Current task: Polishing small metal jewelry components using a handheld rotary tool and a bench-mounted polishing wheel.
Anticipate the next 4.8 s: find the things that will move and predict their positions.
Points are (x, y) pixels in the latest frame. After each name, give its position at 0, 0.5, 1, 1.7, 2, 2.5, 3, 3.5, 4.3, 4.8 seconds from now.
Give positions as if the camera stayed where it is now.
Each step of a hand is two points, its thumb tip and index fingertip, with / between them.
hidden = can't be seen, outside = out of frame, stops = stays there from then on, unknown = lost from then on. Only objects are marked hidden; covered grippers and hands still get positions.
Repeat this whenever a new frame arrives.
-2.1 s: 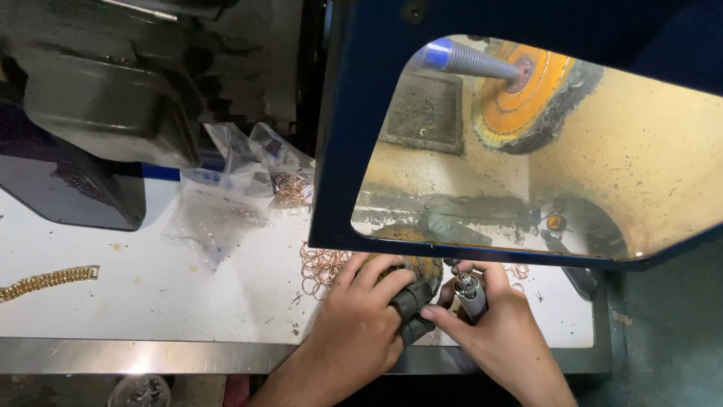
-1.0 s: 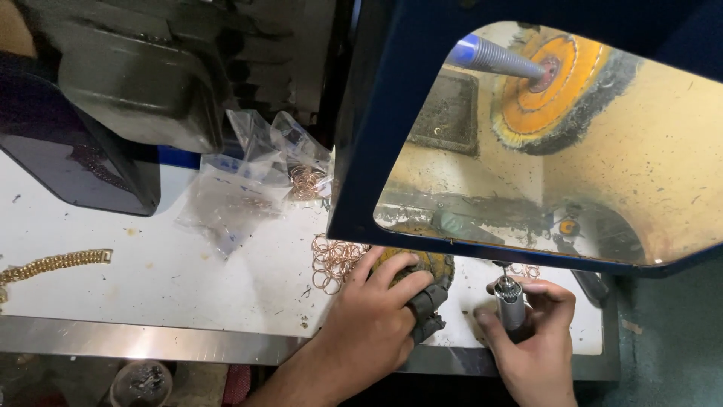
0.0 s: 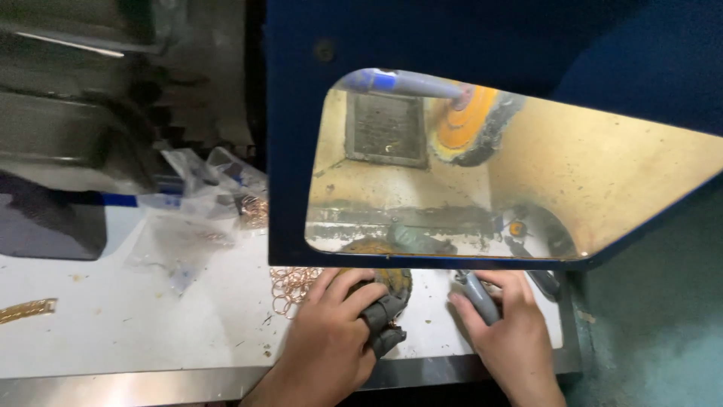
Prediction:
grey handheld rotary tool: (478, 296) (453, 328) (439, 321) stops
left hand: (393, 332)/(386, 310) (362, 338)/(378, 319) (374, 331)/(390, 304) (370, 334)/(390, 307) (373, 333)/(389, 304) (375, 331)/(390, 306) (388, 328)/(392, 309) (391, 330)/(391, 308) (384, 330)/(390, 309) (380, 330)/(392, 308)
right hand: (455, 300)/(479, 276) (433, 335)/(447, 308) (422, 330)/(430, 305) stops

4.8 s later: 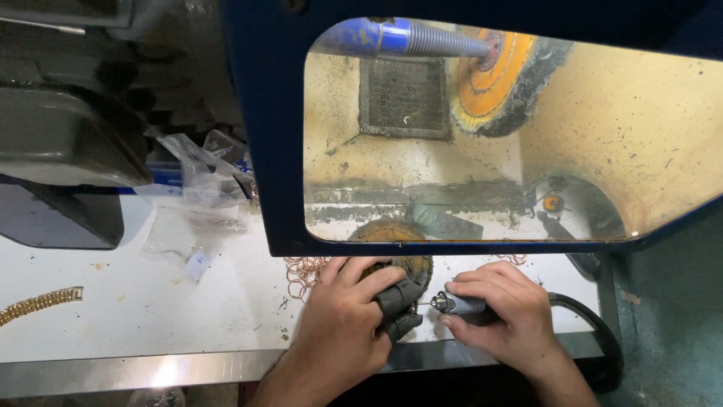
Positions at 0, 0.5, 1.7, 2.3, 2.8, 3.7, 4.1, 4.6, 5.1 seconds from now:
grey handheld rotary tool: (459, 304) (458, 305) (515, 288) (586, 292) (549, 258) (467, 277) (492, 290) (461, 288) (428, 272)
small bunch of copper rings: hidden hidden hidden hidden (532, 258) (396, 284) (398, 283) (403, 286) hidden
left hand: (395, 316)/(407, 293) (407, 316)/(405, 289) (371, 317)/(357, 280) (315, 330)/(303, 278) (360, 336)/(355, 291) (371, 340)/(368, 285) (406, 335)/(399, 283) (382, 327)/(389, 275) (377, 331)/(381, 282)
right hand: (441, 315)/(448, 289) (441, 316)/(448, 289) (496, 282)/(521, 272) (539, 287)/(583, 267) (526, 260)/(540, 233) (446, 282)/(459, 253) (463, 292)/(476, 257) (437, 294)/(440, 258) (413, 286)/(421, 251)

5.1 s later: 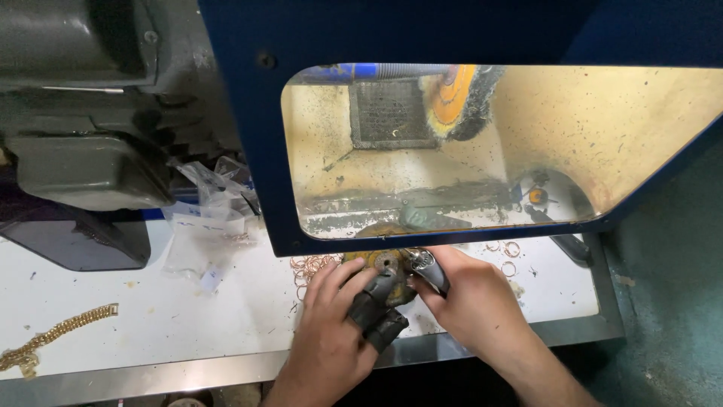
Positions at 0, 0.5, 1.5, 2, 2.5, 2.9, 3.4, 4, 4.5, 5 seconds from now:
grey handheld rotary tool: (428, 269) (439, 262) (414, 280) (433, 257) (422, 267) (454, 274) (432, 259) (433, 262) (549, 280) (525, 274)
left hand: (383, 324)/(383, 278) (388, 320)/(401, 284) (381, 314)/(370, 265) (393, 314)/(375, 264) (404, 311)/(395, 263) (414, 311)/(400, 273) (407, 304)/(395, 271) (395, 314)/(404, 281) (405, 307)/(393, 274) (419, 312)/(395, 282)
right hand: (415, 282)/(420, 250) (414, 293)/(439, 251) (408, 289)/(401, 252) (407, 281)/(443, 269) (406, 286)/(413, 244) (426, 289)/(439, 253) (408, 294)/(430, 252) (407, 292)/(433, 256) (523, 282)/(533, 262) (496, 282)/(512, 260)

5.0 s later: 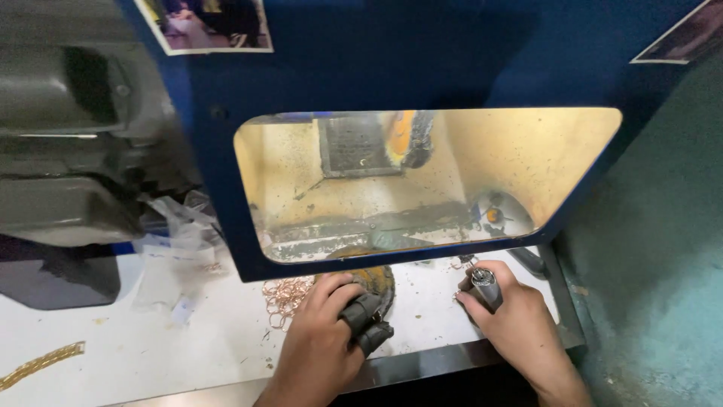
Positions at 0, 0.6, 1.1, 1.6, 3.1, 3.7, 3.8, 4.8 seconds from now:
grey handheld rotary tool: (487, 288) (437, 277) (417, 287) (415, 296) (406, 297) (409, 294) (408, 294) (450, 289)
left hand: (387, 330)/(364, 303) (391, 340)/(375, 293) (377, 335)/(377, 301) (387, 330)/(370, 298) (351, 337)/(365, 298) (355, 330)/(367, 301) (359, 330)/(368, 301) (364, 334)/(369, 297)
right hand: (461, 298)/(475, 276) (414, 283)/(424, 277) (391, 300)/(401, 272) (395, 313)/(397, 278) (385, 319)/(391, 285) (381, 319)/(394, 279) (382, 320)/(395, 278) (434, 294)/(448, 271)

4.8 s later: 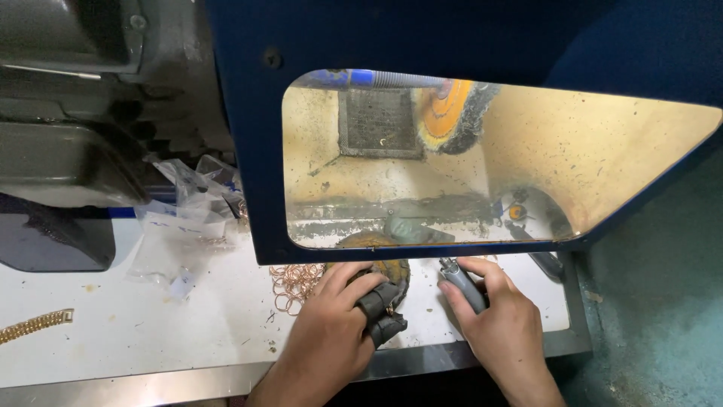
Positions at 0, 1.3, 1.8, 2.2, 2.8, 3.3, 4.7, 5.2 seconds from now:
grey handheld rotary tool: (463, 285) (434, 306) stops
left hand: (373, 324)/(382, 286) (368, 320)/(390, 284) (375, 324)/(386, 287) (393, 320)/(388, 293) (365, 323)/(383, 292) (371, 321)/(383, 298) (392, 319)/(389, 297) (386, 321)/(386, 291)
right hand: (446, 288)/(462, 266) (417, 317)/(423, 292) stops

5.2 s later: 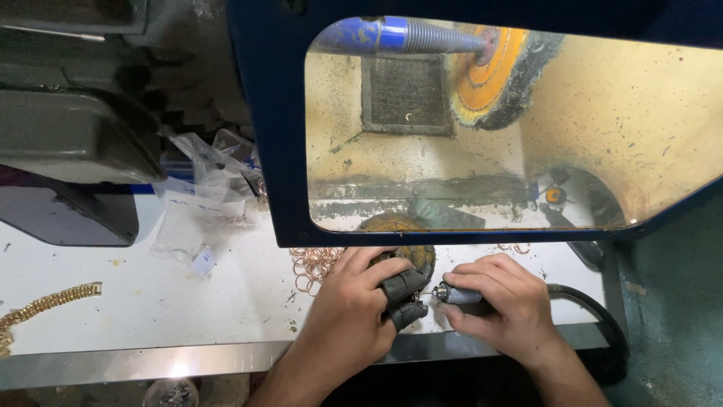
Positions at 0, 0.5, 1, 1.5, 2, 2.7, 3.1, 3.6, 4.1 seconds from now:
grey handheld rotary tool: (459, 294) (517, 281) (519, 281) (591, 269) (558, 252) (449, 259) (483, 265) (467, 269) (452, 250)
small bunch of copper rings: hidden hidden hidden hidden (526, 253) (410, 263) (415, 266) (412, 269) (410, 272)
left hand: (407, 307)/(408, 276) (407, 306)/(411, 283) (327, 302)/(337, 256) (318, 291)/(300, 247) (316, 288)/(302, 252) (326, 290)/(313, 251) (396, 329)/(410, 276) (389, 323)/(402, 290) (385, 320)/(385, 265)
right hand: (439, 304)/(446, 279) (499, 277)/(520, 265) (500, 276)/(520, 263) (552, 266)/(590, 247) (531, 255)/(546, 224) (429, 271)/(443, 262) (454, 270)/(462, 253) (430, 281)/(454, 253) (410, 280)/(435, 216)

